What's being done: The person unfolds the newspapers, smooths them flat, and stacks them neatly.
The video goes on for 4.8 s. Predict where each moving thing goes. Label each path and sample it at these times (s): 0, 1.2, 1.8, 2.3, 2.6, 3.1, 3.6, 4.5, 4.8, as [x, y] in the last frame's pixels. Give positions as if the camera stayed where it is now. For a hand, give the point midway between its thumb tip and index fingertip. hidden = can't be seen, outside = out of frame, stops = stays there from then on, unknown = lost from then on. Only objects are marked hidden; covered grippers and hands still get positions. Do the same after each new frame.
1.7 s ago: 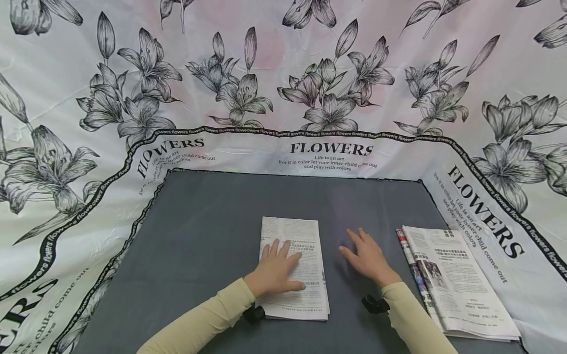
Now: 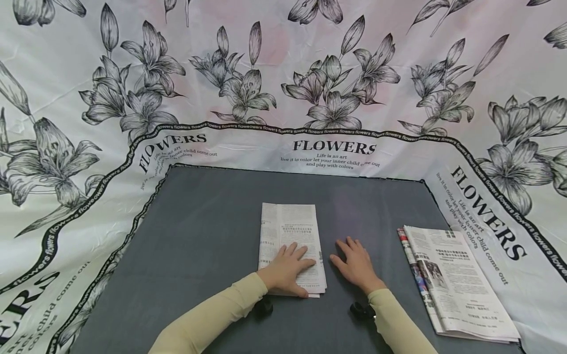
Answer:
newspaper with red masthead and orange page: [291, 249] [290, 245] [290, 245] [290, 244] [290, 245] [289, 245] [288, 244] [253, 234] [254, 238]
left hand: [317, 277] [328, 281] [330, 277] [327, 273] [327, 275] [324, 268] [307, 247] [202, 234] [195, 243]

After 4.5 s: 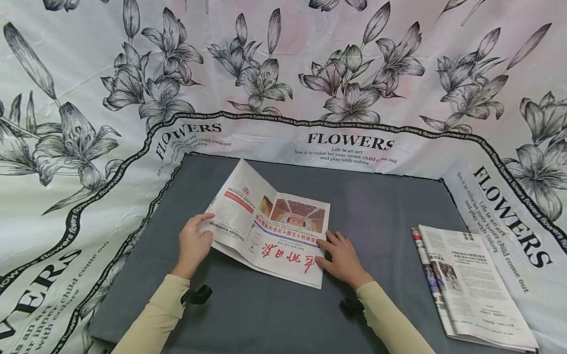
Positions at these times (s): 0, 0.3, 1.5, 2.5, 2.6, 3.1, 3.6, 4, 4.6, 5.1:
newspaper with red masthead and orange page: [265, 226] [266, 230] [263, 232] [265, 233] [265, 233] [267, 233] [283, 229] [296, 225] [303, 226] [302, 226]
left hand: [215, 223] [208, 232] [227, 242] [258, 256] [257, 258] [255, 256] [248, 229] [259, 210] [267, 206] [266, 213]

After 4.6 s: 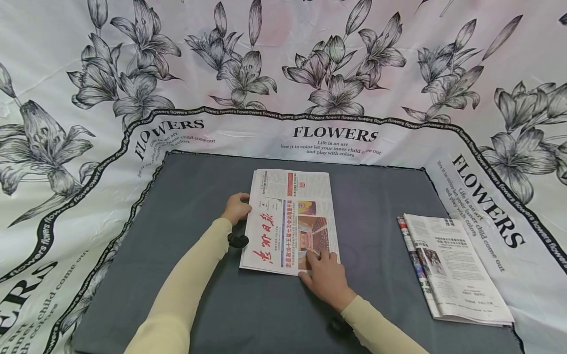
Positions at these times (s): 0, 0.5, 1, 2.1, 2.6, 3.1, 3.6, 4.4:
left hand: [255, 202] [254, 209] [247, 235] [245, 242] stops
right hand: [309, 262] [309, 262] [309, 262] [295, 254] [254, 259] [250, 259] [249, 254] [276, 231]

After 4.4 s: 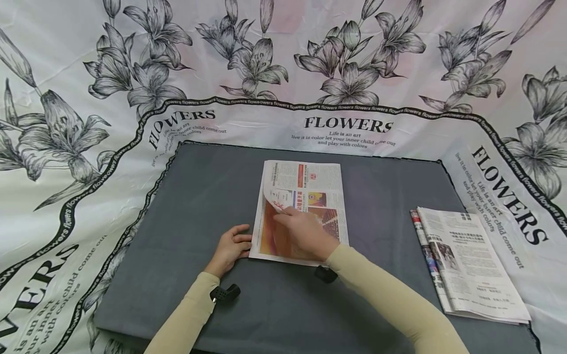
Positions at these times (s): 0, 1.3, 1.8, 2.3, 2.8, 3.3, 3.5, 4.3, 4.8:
newspaper with red masthead and orange page: [301, 212] [329, 211] [315, 209] [304, 211] stops
left hand: [256, 234] [246, 233] [224, 231] [213, 232] [211, 233] [206, 227] [217, 217] [298, 227] [298, 228]
right hand: [285, 222] [414, 217] [404, 239] [389, 253] [391, 256] [398, 248] [392, 233] [307, 209] [336, 213]

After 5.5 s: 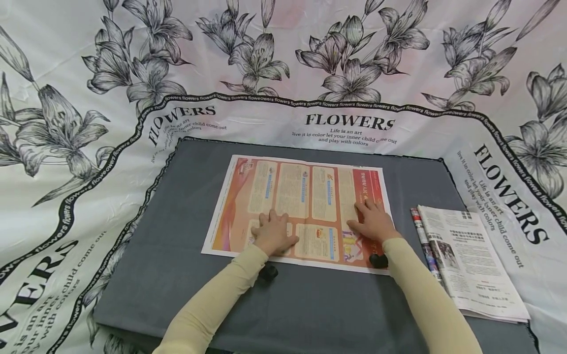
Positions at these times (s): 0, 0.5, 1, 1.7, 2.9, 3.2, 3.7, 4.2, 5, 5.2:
newspaper with red masthead and orange page: [306, 210] [305, 220] [303, 228] [303, 234] [298, 225] stops
left hand: [297, 225] [296, 218] [298, 216] [301, 223] [296, 207] [295, 205] [295, 205] [301, 208] [352, 256] [353, 254]
right hand: [355, 211] [357, 240] [348, 263] [332, 228] [321, 218] [321, 217] [323, 216] [367, 213] [381, 235] [379, 236]

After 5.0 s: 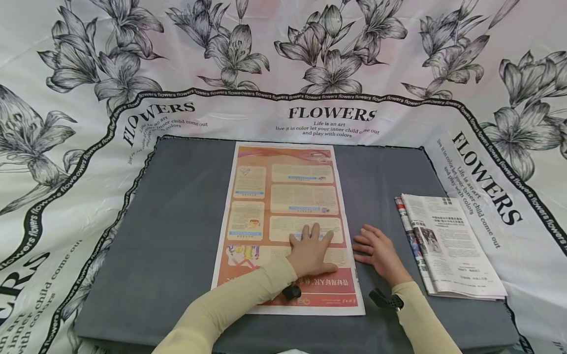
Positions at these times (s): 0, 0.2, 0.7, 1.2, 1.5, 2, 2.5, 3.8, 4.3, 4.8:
newspaper with red masthead and orange page: [286, 218] [285, 218] [286, 219] [287, 218] [287, 218] [287, 219] [285, 220] [238, 220] [229, 219] [229, 221]
left hand: [339, 248] [340, 246] [341, 246] [354, 261] [357, 277] [350, 266] [331, 235] [165, 213] [135, 238] [136, 235]
right hand: [366, 226] [365, 227] [352, 230] [352, 231] [352, 230] [353, 230] [347, 230] [346, 226] [335, 231] [320, 246]

